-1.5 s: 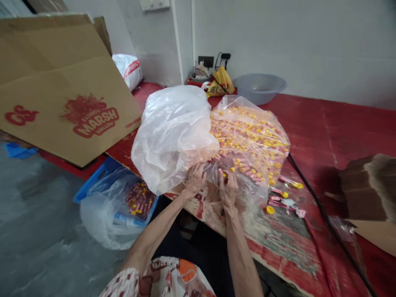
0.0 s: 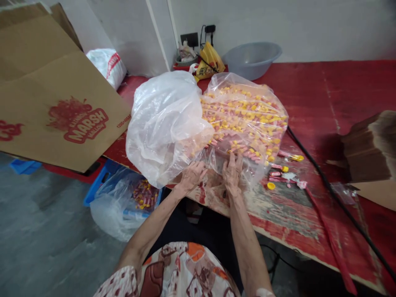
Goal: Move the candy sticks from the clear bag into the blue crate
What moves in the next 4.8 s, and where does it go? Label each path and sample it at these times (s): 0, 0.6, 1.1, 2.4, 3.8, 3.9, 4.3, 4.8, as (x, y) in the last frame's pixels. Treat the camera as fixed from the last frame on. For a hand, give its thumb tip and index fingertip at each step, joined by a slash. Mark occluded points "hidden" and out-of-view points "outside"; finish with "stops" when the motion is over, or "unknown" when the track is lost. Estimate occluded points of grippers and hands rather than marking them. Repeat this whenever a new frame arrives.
pink candy stick with yellow cap: hidden hidden hidden (226, 152) (218, 157) stops
left hand: (204, 169)/(203, 169) (207, 171)/(207, 173) (208, 174)/(211, 174) (210, 171)/(214, 168) (208, 170)/(212, 165) stops
right hand: (227, 161)/(226, 151) (227, 161)/(228, 150) (227, 159)/(225, 154) (225, 157)/(224, 151) (220, 159)/(217, 156) (220, 159)/(216, 157) (217, 158)/(215, 156) (216, 157)/(214, 157)

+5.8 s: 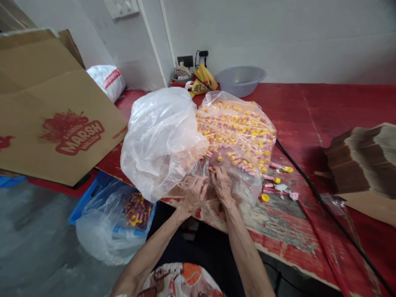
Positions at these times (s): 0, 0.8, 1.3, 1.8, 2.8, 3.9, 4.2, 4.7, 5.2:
left hand: (203, 183)/(208, 177) (202, 185)/(205, 180) (203, 186)/(207, 182) (203, 185)/(208, 180) (202, 183)/(204, 178) (208, 186)/(212, 179) (205, 185)/(210, 178) (202, 188)/(207, 183) (182, 191)/(187, 188)

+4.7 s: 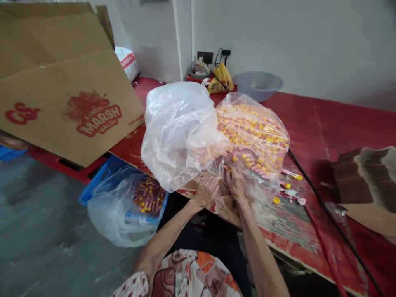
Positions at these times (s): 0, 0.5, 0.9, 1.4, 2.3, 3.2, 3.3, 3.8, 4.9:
white translucent plastic bag: (181, 134) (181, 134) (181, 134) (185, 131) (179, 134) (179, 130) (179, 131) (178, 130) (183, 124)
pink candy stick with yellow cap: (228, 168) (228, 169) (228, 170) (227, 168) (228, 169) (227, 169) (228, 172) (229, 177) (223, 180)
left hand: (217, 184)/(222, 180) (199, 184)/(203, 181) (143, 179)/(130, 171) (156, 123)/(158, 124) (181, 139)/(183, 135) (184, 143)/(184, 147) (179, 138)/(184, 146) (192, 153)/(205, 162) (203, 156)/(208, 166)
right hand: (226, 168)/(225, 169) (226, 168)/(225, 168) (227, 169)/(225, 168) (228, 168)/(225, 167) (227, 168)/(225, 167) (227, 169)/(224, 168) (228, 172)/(223, 170) (228, 175)/(224, 175) (226, 177)/(223, 179)

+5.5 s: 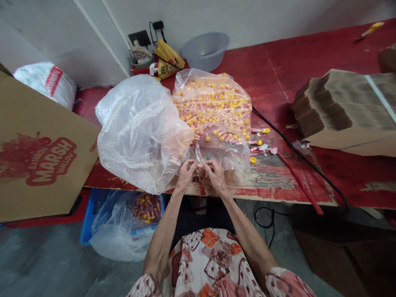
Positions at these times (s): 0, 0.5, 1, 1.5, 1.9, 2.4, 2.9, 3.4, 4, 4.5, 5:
left hand: (199, 161)/(195, 163) (205, 171)/(205, 172) (204, 169)/(202, 165) (203, 171)/(203, 169) (202, 176)/(199, 176) (203, 174)/(198, 172) (201, 175)/(200, 175) (199, 173)/(203, 169) (192, 170)/(194, 167) (197, 167)/(198, 162) (200, 164)/(199, 159)
right hand: (203, 162)/(203, 167) (216, 168)/(211, 164) (222, 167)/(216, 164) (220, 168)/(215, 164) (219, 169)/(212, 165) (218, 167)/(212, 164) (205, 174)/(203, 177) (213, 165)/(208, 167) (205, 139)/(204, 138) (211, 161)/(208, 161) (215, 159)/(212, 156)

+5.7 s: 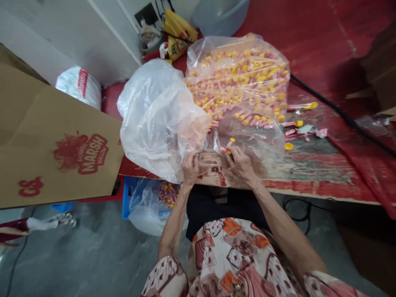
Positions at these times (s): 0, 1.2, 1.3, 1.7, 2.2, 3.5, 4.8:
pink candy stick with yellow cap: (226, 151) (213, 160) (214, 161) hidden hidden hidden hidden
left hand: (194, 155)/(198, 153) (204, 153)/(205, 156) (211, 156)/(209, 157) (220, 160)/(218, 160) (219, 158)/(220, 160) (224, 160)/(230, 156) (220, 142)/(216, 131)
right hand: (227, 154)/(223, 152) (212, 161)/(212, 159) (214, 162)/(212, 159) (244, 157)/(238, 155) (240, 159)/(233, 156) unknown

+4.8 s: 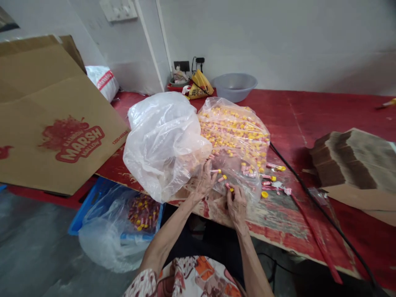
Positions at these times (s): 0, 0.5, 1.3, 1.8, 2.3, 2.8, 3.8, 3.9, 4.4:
pink candy stick with yellow cap: (230, 188) (225, 189) (220, 190) (218, 189) (218, 188) (224, 187) hidden hidden (219, 191)
left hand: (212, 174)/(212, 163) (197, 184)/(202, 179) (165, 169)/(164, 167) (209, 185)/(208, 185) (209, 186)/(205, 177) (209, 191)/(207, 178) (218, 195)/(222, 196) (218, 193)/(222, 193) (218, 188)/(219, 182)
right hand: (229, 189)/(226, 185) (225, 190)/(222, 186) (220, 191)/(216, 190) (218, 188)/(215, 189) (220, 189)/(216, 189) (226, 187)/(222, 188) (230, 199)/(226, 191) (231, 198)/(226, 192) (229, 197)/(223, 192)

